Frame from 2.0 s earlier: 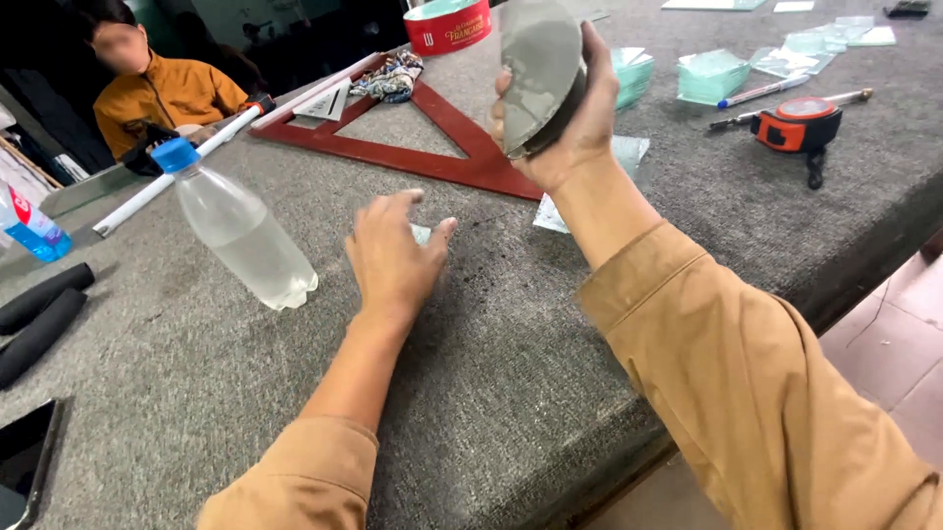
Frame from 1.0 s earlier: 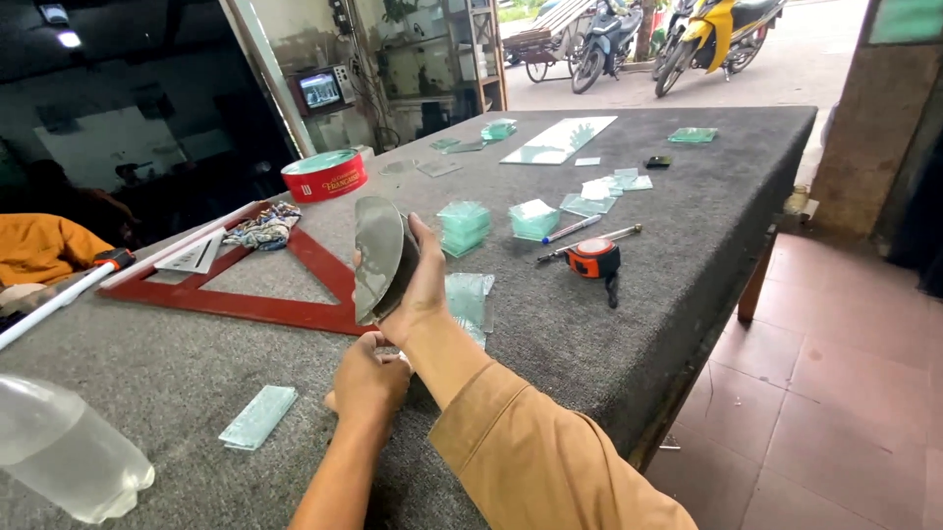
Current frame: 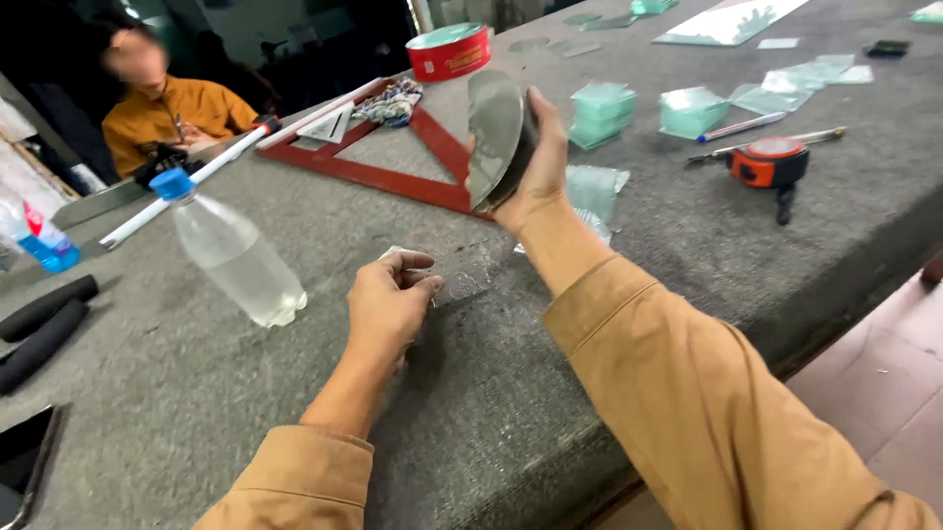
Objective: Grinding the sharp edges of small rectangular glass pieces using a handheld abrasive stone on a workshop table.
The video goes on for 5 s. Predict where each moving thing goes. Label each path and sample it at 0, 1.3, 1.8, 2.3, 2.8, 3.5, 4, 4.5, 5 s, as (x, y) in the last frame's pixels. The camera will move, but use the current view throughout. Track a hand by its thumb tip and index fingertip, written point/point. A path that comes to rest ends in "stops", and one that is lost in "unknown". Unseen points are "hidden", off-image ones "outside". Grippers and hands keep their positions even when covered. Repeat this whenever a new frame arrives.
round grey abrasive stone: (500, 140) (441, 206) (435, 206) (440, 214) (442, 214) (446, 191) (465, 188) (469, 178) (437, 203)
clear water bottle with blue cap: (236, 255) (321, 205) (347, 196) (346, 198) (345, 195) (284, 185) (210, 274) stops
small clear rectangular glass piece: (458, 280) (433, 304) (433, 304) (433, 304) (433, 304) (433, 304) (433, 304) (439, 303) (383, 275)
left hand: (437, 283)/(436, 267) (340, 248)/(283, 187) (345, 229)/(318, 168) (338, 233)/(333, 173) (328, 234)/(331, 169) (324, 218)/(255, 187) (215, 272)/(81, 260) (436, 312)/(406, 300) (376, 268)/(375, 275)
right hand: (533, 84)/(483, 110) (467, 172)/(436, 187) (457, 172)/(429, 185) (465, 177)/(432, 187) (465, 178)/(433, 188) (468, 160)/(449, 175) (480, 160)/(461, 171) (488, 152)/(468, 160) (430, 149)/(416, 168)

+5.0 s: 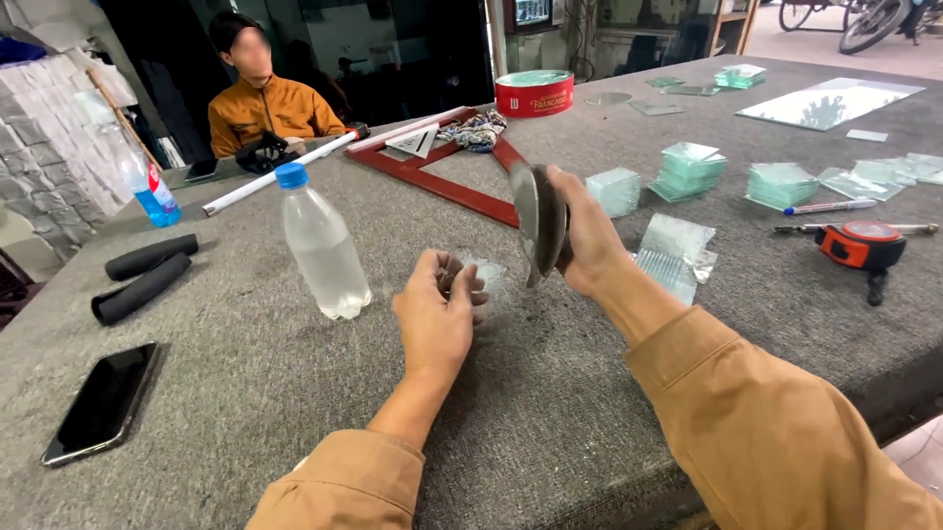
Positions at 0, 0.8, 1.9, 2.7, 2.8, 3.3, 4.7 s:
round grey abrasive stone: (539, 222) (494, 256) (503, 259) (489, 260) (484, 258) (477, 252) (474, 258)
small clear rectangular glass piece: (474, 278) (467, 275) (481, 279) (454, 278) (455, 280) (457, 279) (455, 290)
left hand: (471, 271)/(468, 277) (474, 277)/(475, 277) (494, 294)/(485, 290) (460, 293)/(462, 298) (460, 292)/(464, 291) (468, 288)/(467, 286) (471, 293)/(468, 295)
right hand: (546, 174)/(525, 188) (478, 217)/(483, 215) (492, 218)/(503, 253) (485, 236)/(479, 204) (485, 234)/(477, 205) (478, 232)/(481, 201) (470, 244)/(476, 222)

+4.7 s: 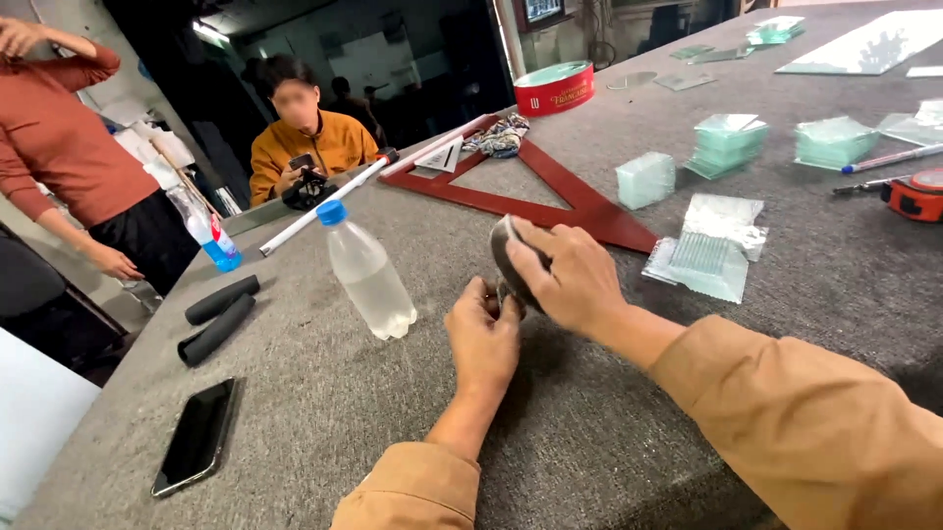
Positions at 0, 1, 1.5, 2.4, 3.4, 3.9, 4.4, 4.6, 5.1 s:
round grey abrasive stone: (514, 264) (513, 268) (516, 268) (526, 255) (513, 272) (520, 267) (524, 265) (505, 284) (511, 281)
small clear rectangular glass piece: (500, 296) (498, 297) (498, 295) (503, 286) (480, 284) (493, 277) (494, 276) (488, 297) (487, 290)
left hand: (515, 298)/(512, 299) (511, 291)/(507, 298) (502, 293)/(501, 302) (512, 288)/(506, 299) (478, 291)/(490, 270) (498, 280)/(484, 265) (504, 287)/(498, 294) (494, 279)/(493, 294) (491, 290)/(498, 299)
right hand: (508, 251)/(512, 229) (512, 250)/(511, 228) (515, 252)/(515, 229) (532, 238)/(527, 211) (516, 253)/(496, 220) (513, 246)/(509, 222) (523, 252)/(513, 216) (508, 279)/(495, 235) (511, 277)/(508, 247)

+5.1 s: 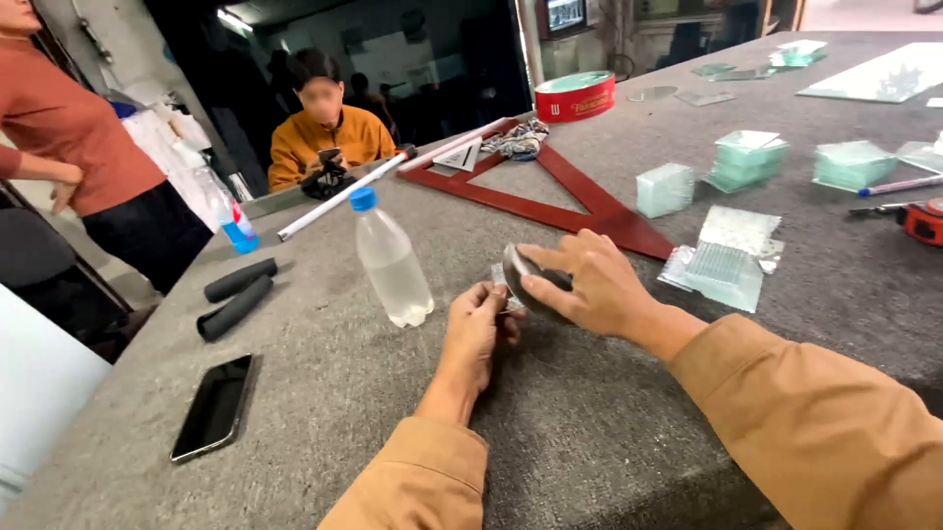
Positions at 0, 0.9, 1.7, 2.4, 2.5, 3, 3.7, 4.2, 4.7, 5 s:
round grey abrasive stone: (529, 280) (528, 289) (532, 284) (539, 295) (541, 268) (537, 294) (529, 278) (536, 279) (551, 252) (547, 272)
small clear rectangular glass piece: (504, 287) (515, 311) (517, 308) (521, 311) (521, 297) (523, 311) (518, 308) (532, 314) (550, 304) (541, 309)
left hand: (507, 287)/(514, 297) (519, 294)/(521, 304) (523, 296)/(524, 313) (524, 298)/(524, 315) (523, 297)/(524, 315) (534, 303)/(534, 317) (530, 306)/(539, 284) (541, 320)/(547, 302) stops
right hand: (529, 275)/(526, 246) (524, 298)/(520, 269) (532, 286)/(524, 256) (542, 278)/(537, 245) (540, 278)/(533, 246) (538, 280)/(535, 250) (531, 271)/(531, 236) (537, 258)/(541, 227) (548, 246)/(551, 220) (545, 255)/(543, 230)

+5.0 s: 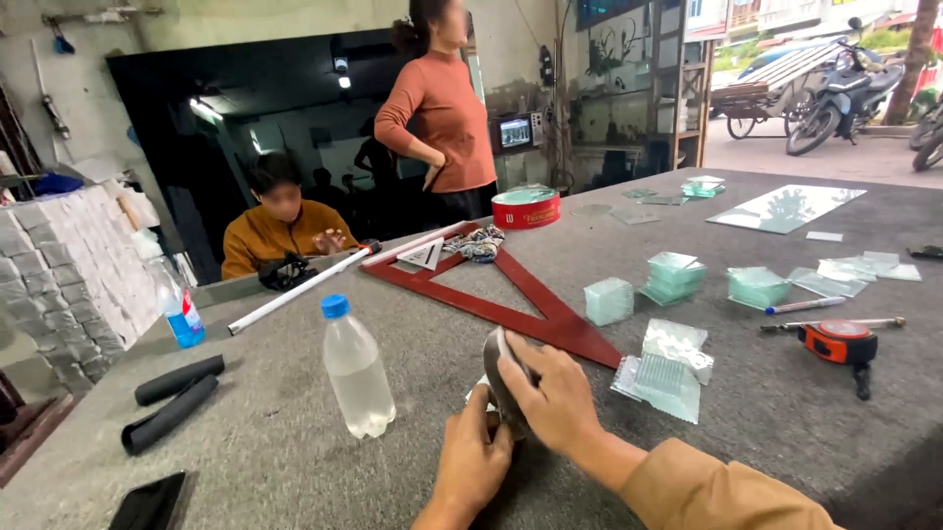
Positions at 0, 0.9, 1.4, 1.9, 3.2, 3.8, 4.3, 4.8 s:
round grey abrasive stone: (504, 377) (494, 379) (533, 348) (498, 362) (532, 331) (489, 357) (500, 370) (494, 373)
small clear rectangular glass piece: (498, 414) (490, 416) (503, 388) (494, 410) (515, 418) (487, 421) (501, 427) (490, 418)
left hand: (504, 422)/(504, 402) (494, 424)/(494, 403) (506, 410)/(510, 387) (500, 426)/(506, 401) (517, 433)/(510, 420) (496, 413)/(498, 408) (501, 418)/(502, 420) (494, 418)/(487, 435)
right hand: (502, 361)/(500, 334) (490, 361)/(494, 335) (526, 318)/(530, 304) (496, 356)/(494, 328) (538, 316)/(538, 299) (487, 357)/(494, 327) (497, 354)/(497, 333) (497, 358)/(490, 338)

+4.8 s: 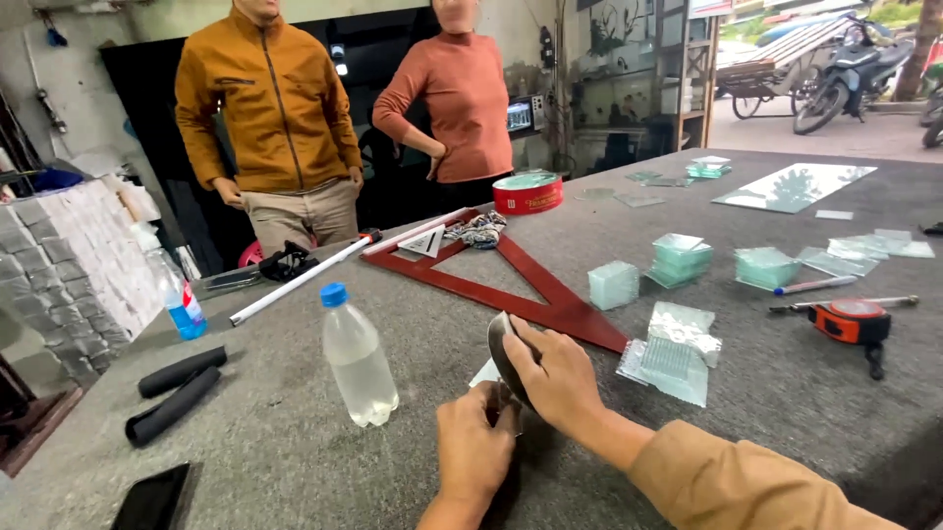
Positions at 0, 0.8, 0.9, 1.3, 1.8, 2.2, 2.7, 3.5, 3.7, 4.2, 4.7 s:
round grey abrasive stone: (508, 359) (503, 348) (532, 334) (530, 341) (507, 364) (518, 354) (512, 364) (512, 346) (515, 350) (508, 358) (558, 322)
small clear rectangular glass piece: (504, 405) (499, 395) (498, 383) (491, 381) (500, 402) (500, 387) (497, 392) (499, 381) (502, 386) (494, 385) (494, 378)
left hand: (508, 405)/(501, 421) (503, 402)/(503, 404) (506, 389)/(502, 388) (497, 378)/(494, 366) (502, 402)/(519, 391) (511, 394)/(519, 385) (499, 402)/(505, 396) (512, 393)/(514, 391) (507, 388)/(509, 391) (503, 389)/(511, 385) (501, 380)/(507, 367)
right hand: (511, 344)/(504, 324) (511, 336)/(508, 312) (530, 313)/(531, 294) (531, 319)/(532, 291) (514, 343)/(508, 312) (520, 335)/(513, 311) (512, 345)/(505, 317) (518, 330)/(514, 306) (519, 334)/(515, 308) (513, 341)/(515, 311) (560, 288)/(561, 276)

